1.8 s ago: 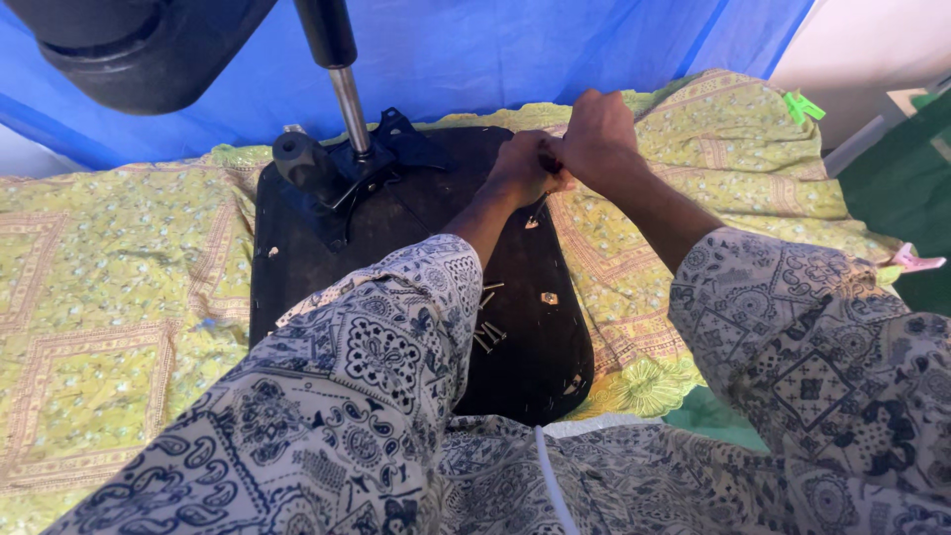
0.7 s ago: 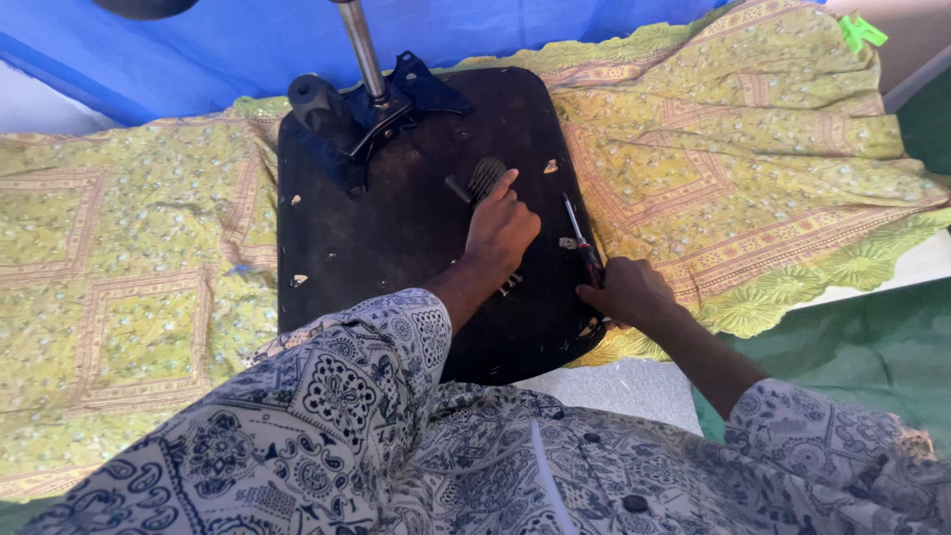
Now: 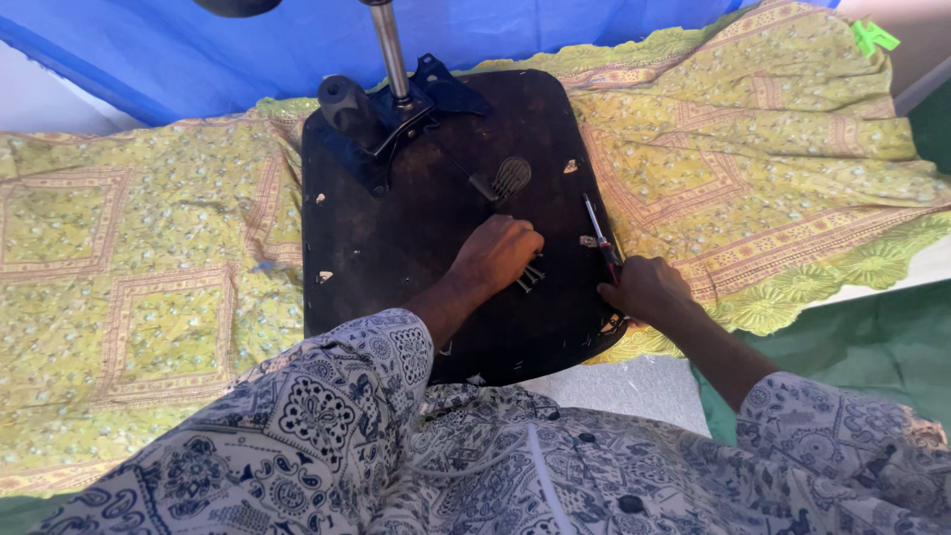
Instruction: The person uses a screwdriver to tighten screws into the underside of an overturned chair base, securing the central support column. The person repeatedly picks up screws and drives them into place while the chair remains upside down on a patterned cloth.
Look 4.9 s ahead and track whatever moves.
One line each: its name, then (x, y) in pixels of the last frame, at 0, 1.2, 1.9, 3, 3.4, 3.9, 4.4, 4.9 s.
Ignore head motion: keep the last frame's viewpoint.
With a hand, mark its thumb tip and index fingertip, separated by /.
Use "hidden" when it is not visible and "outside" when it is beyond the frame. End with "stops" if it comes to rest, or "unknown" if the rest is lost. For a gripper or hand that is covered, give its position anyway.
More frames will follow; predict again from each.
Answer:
screwdriver with black and red handle: (606, 250) (605, 262) (603, 271) (638, 263) (648, 257) (643, 291) (613, 295) (594, 293)
left hand: (532, 248)/(534, 253) (598, 312)/(591, 307) (605, 333)/(605, 319) (618, 324)/(616, 309) (603, 325)/(619, 310) (616, 350)/(626, 333) (563, 295)/(561, 286) (516, 276)/(510, 272)
right hand: (602, 291)/(627, 300) (596, 307)/(619, 302) (626, 303)/(614, 311) (653, 286)/(663, 269) (670, 273)/(676, 257) (656, 315)/(666, 307) (622, 329)/(640, 303) (599, 334)/(622, 304)

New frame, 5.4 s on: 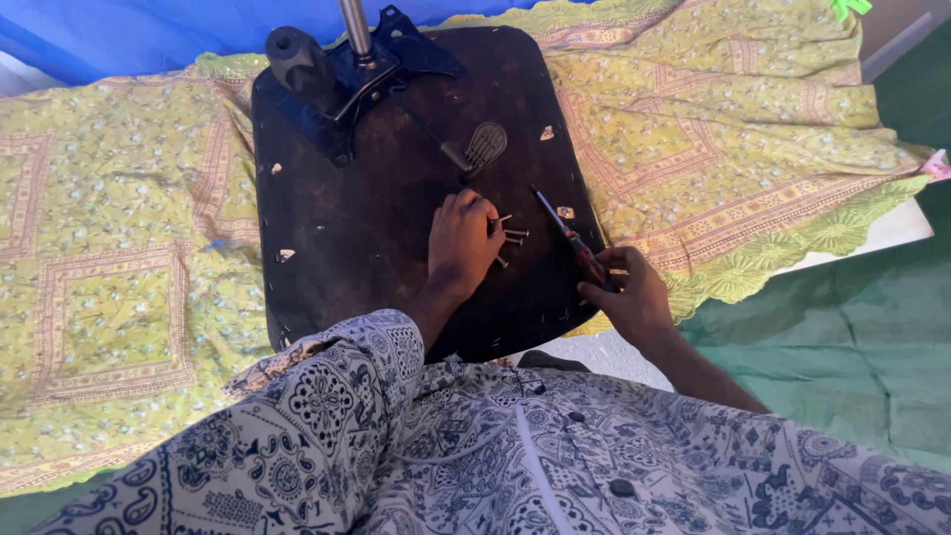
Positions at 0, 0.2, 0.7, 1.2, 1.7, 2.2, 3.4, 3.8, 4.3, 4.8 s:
screwdriver with black and red handle: (576, 244) (576, 244) (577, 247) (585, 234) (627, 218) (650, 211) (663, 238) (662, 242) (649, 239) (648, 247)
silver screw: (504, 218) (504, 218) (506, 218) hidden hidden hidden (590, 278) (589, 287) (588, 294) (586, 286)
left hand: (497, 227)/(492, 221) (498, 226)/(491, 220) (505, 227)/(495, 220) (570, 265)/(568, 256) (592, 287)/(596, 275) (593, 286)/(594, 278) (593, 292)/(584, 279) (594, 299)/(586, 286) (589, 305)/(588, 286) (589, 302)/(596, 286)
right hand: (582, 289)/(602, 259) (583, 289)/(601, 261) (582, 293)/(602, 264) (605, 264)/(606, 244) (642, 227)/(641, 219) (671, 202)/(669, 202) (669, 227)/(680, 219) (668, 229)/(677, 225) (644, 237)/(690, 213) (643, 242)/(694, 224)

